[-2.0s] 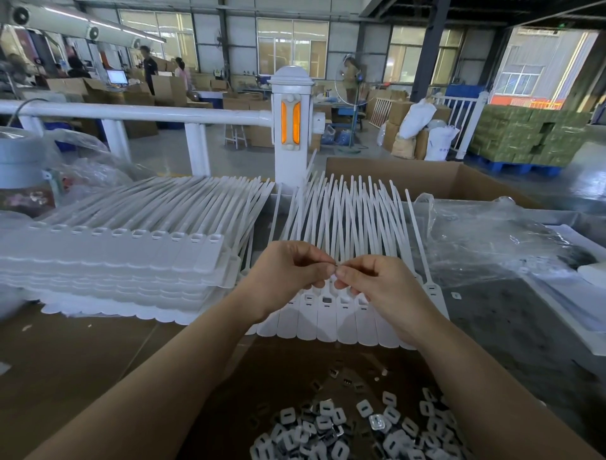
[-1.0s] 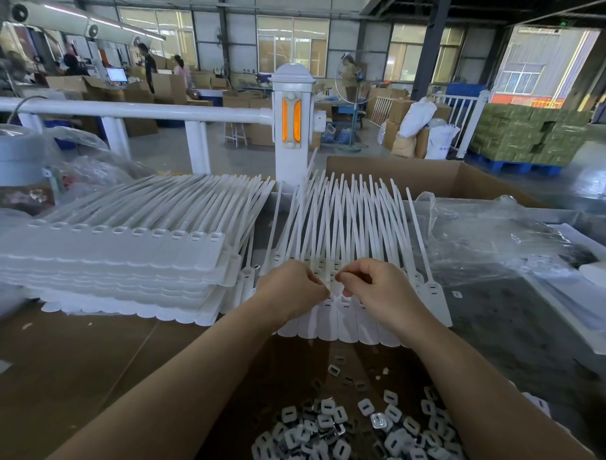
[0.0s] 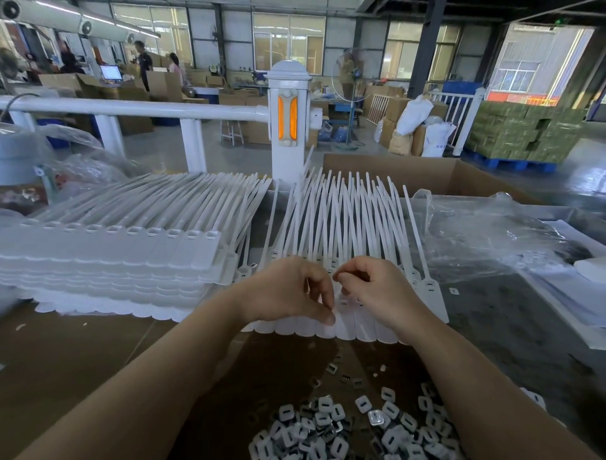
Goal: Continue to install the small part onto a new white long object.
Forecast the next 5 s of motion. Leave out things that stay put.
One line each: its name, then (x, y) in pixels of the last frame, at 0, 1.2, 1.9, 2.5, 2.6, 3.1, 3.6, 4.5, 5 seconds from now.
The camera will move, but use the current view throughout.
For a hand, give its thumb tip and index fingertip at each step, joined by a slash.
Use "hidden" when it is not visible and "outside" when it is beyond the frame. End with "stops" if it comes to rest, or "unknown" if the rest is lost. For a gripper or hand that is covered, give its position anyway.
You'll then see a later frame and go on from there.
small metal locking clip: hidden (328, 263) (337, 269) (340, 296) stops
small white slotted cap: hidden hidden hidden hidden hidden hidden hidden (387, 354) (338, 275)
left hand: (335, 321)/(331, 311) (326, 265)/(327, 260) (331, 274)/(335, 270) (321, 288)/(328, 287) (321, 288)/(329, 286) (326, 291)/(344, 289) (325, 290)/(348, 291) (381, 349)/(392, 349) (332, 272)/(338, 272)
right hand: (339, 272)/(331, 271) (344, 261)/(339, 263) (338, 264)/(333, 267) (342, 288)/(341, 293) (341, 290)/(341, 294) (342, 293)/(347, 293) (350, 281)/(344, 280) (352, 279)/(344, 279) (338, 269)/(335, 274)

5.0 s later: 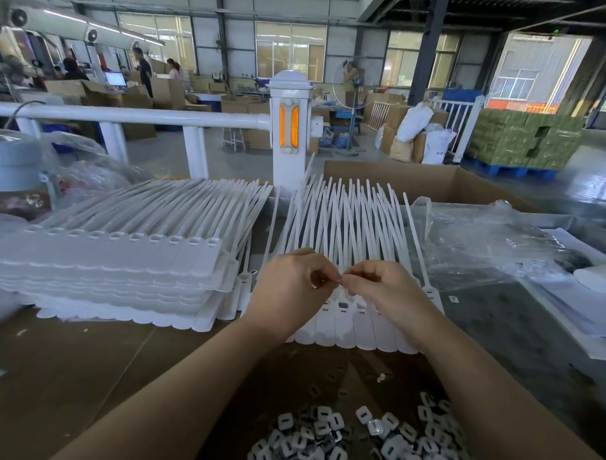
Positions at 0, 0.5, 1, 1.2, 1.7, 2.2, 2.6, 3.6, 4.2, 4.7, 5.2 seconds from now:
small white slotted cap: (339, 281) (336, 283) (340, 276) (342, 290) (342, 301) (343, 306) hidden hidden hidden hidden hidden
left hand: (333, 278)/(339, 277) (335, 285)/(335, 278) (336, 280)/(334, 265) (330, 297)/(336, 289) (331, 297)/(343, 293) (335, 298)/(352, 296) (342, 302)/(351, 302) (328, 388)/(334, 369) (347, 354)/(348, 349) (349, 393)/(345, 385) (356, 378)/(348, 375)
right hand: (339, 275)/(336, 279) (337, 279)/(335, 278) (341, 271)/(339, 276) (343, 282)/(344, 290) (343, 290)/(345, 297) (349, 278)/(348, 279) (348, 275)/(349, 275) (350, 272)/(351, 278) stops

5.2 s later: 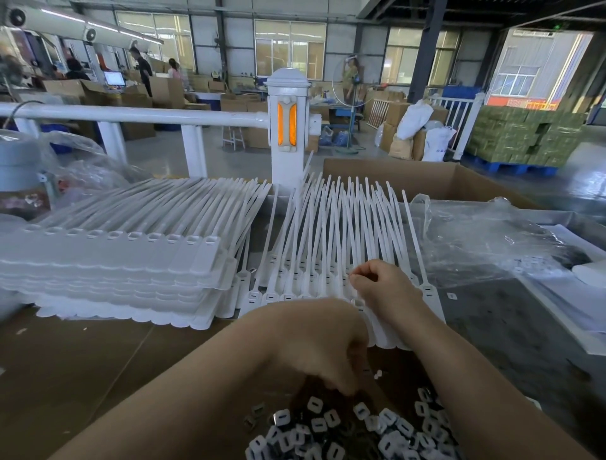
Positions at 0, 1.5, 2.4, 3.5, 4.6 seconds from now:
small metal locking clip: hidden (351, 294) (345, 304) (347, 304) hidden
small white slotted cap: (362, 411) (362, 411) (362, 411) (362, 411) (368, 329)
left hand: (354, 376)/(346, 373) (337, 300)/(332, 282) (327, 293)/(323, 280) (339, 307)/(355, 299) (369, 337)/(369, 328)
right hand: (351, 271)/(349, 276) (349, 282)/(350, 292) (340, 298)/(351, 304) (350, 291)/(344, 290) (354, 282)/(348, 283)

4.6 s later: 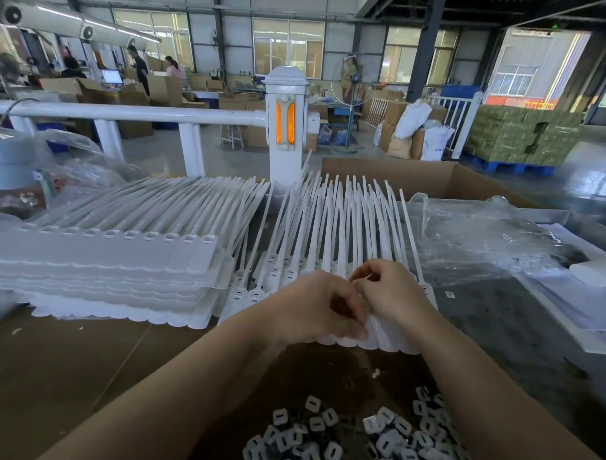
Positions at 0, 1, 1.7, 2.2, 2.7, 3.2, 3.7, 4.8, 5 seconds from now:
small white slotted cap: (365, 327) (342, 287) (343, 299) (342, 305) (347, 307) stops
left hand: (366, 335)/(367, 327) (331, 298)/(330, 295) (331, 299)/(329, 294) (331, 299)/(332, 296) (327, 295)/(355, 294) (326, 300)/(359, 295) (360, 398)/(372, 373) (338, 310)/(342, 306) (333, 315)/(337, 307)
right hand: (351, 281)/(346, 281) (341, 283)/(344, 287) (344, 293)/(346, 298) (345, 299)/(349, 295) (351, 281)/(347, 284) (350, 279)/(347, 280) (352, 279)/(349, 284) (347, 275)/(344, 278) (334, 292)/(329, 294)

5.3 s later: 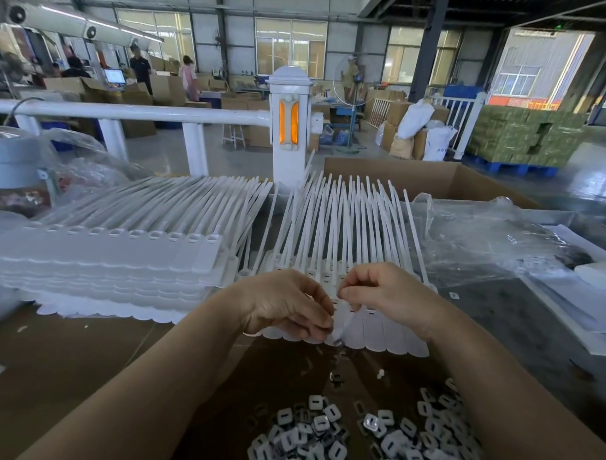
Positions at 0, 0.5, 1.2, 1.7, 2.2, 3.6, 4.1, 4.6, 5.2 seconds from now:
small metal locking clip: (338, 295) (335, 278) (344, 307) (345, 303) (342, 271) (367, 305) stops
left hand: (331, 324)/(332, 313) (335, 278)/(332, 265) (334, 288)/(338, 282) (349, 297)/(352, 293) (338, 273)/(340, 272) (320, 281)/(317, 271) (320, 282)/(317, 272) (333, 316)/(340, 307) (349, 358)/(336, 352)
right hand: (338, 291)/(335, 295) (335, 278)/(333, 281) (348, 266)/(345, 273) (348, 270)/(344, 276) (344, 267)/(341, 270) (367, 301)/(373, 303) (370, 299)/(369, 303) (373, 278)/(372, 280) (373, 272)/(375, 275)

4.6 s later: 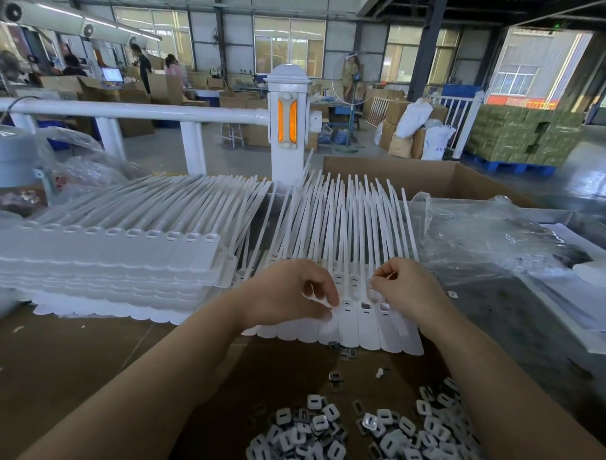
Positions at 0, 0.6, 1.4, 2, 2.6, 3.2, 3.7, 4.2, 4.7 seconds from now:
small metal locking clip: hidden (342, 367) (348, 296) (362, 290) (391, 292) (391, 300) (388, 307) (376, 279) (390, 295)
left hand: (332, 316)/(338, 306) (347, 358)/(335, 352) (344, 294)/(348, 295) (356, 289)/(363, 288) (384, 289)/(394, 287) (388, 291)/(393, 291) (386, 297)/(390, 295) (375, 278)/(376, 278) (391, 299)/(393, 290)
right hand: (372, 277)/(371, 280) (372, 271)/(374, 275) (391, 253)/(391, 251) (394, 254)/(391, 252) (395, 252)/(395, 251) stops

